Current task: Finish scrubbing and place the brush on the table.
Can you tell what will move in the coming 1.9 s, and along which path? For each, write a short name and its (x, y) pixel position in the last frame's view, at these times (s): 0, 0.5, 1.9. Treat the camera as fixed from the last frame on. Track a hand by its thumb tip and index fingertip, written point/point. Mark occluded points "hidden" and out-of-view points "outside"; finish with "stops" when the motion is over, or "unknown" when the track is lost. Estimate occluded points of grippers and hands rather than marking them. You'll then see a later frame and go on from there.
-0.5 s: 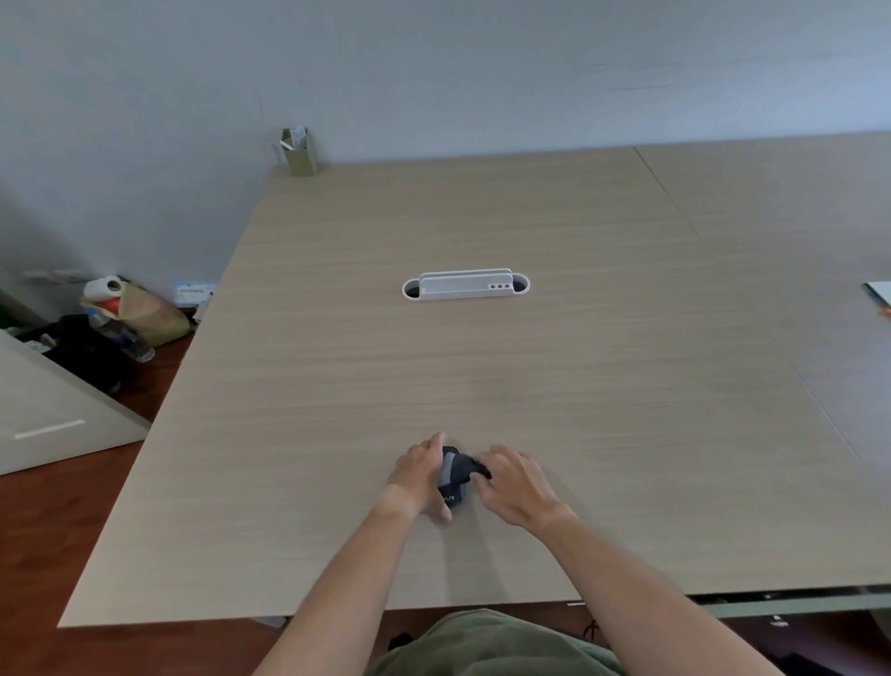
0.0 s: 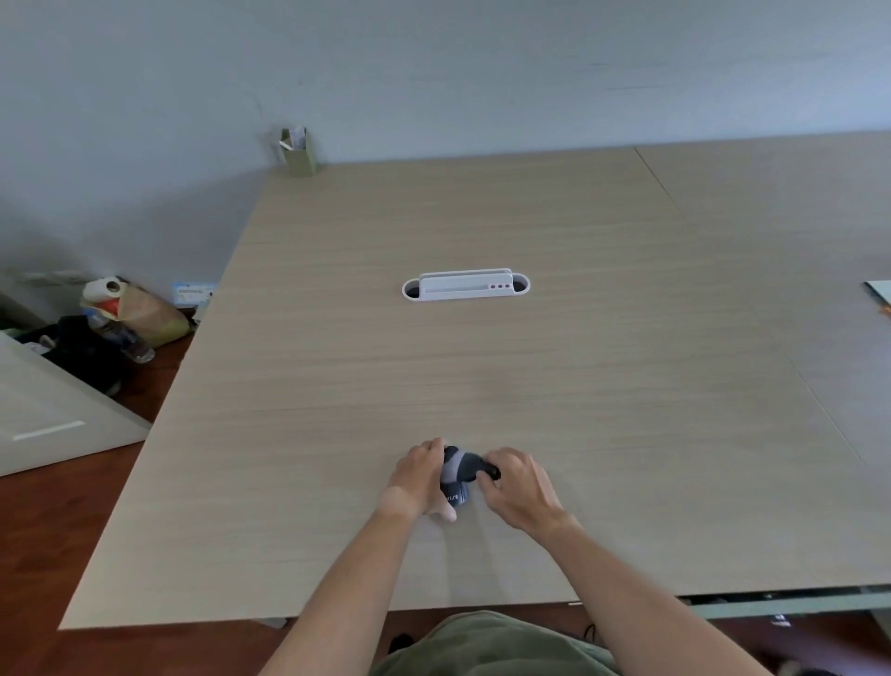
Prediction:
dark-handled brush with pale bristles: (471, 466) (490, 462) (522, 463)
right hand: (486, 473)/(494, 482) (502, 470)/(511, 479) (533, 473)/(540, 483)

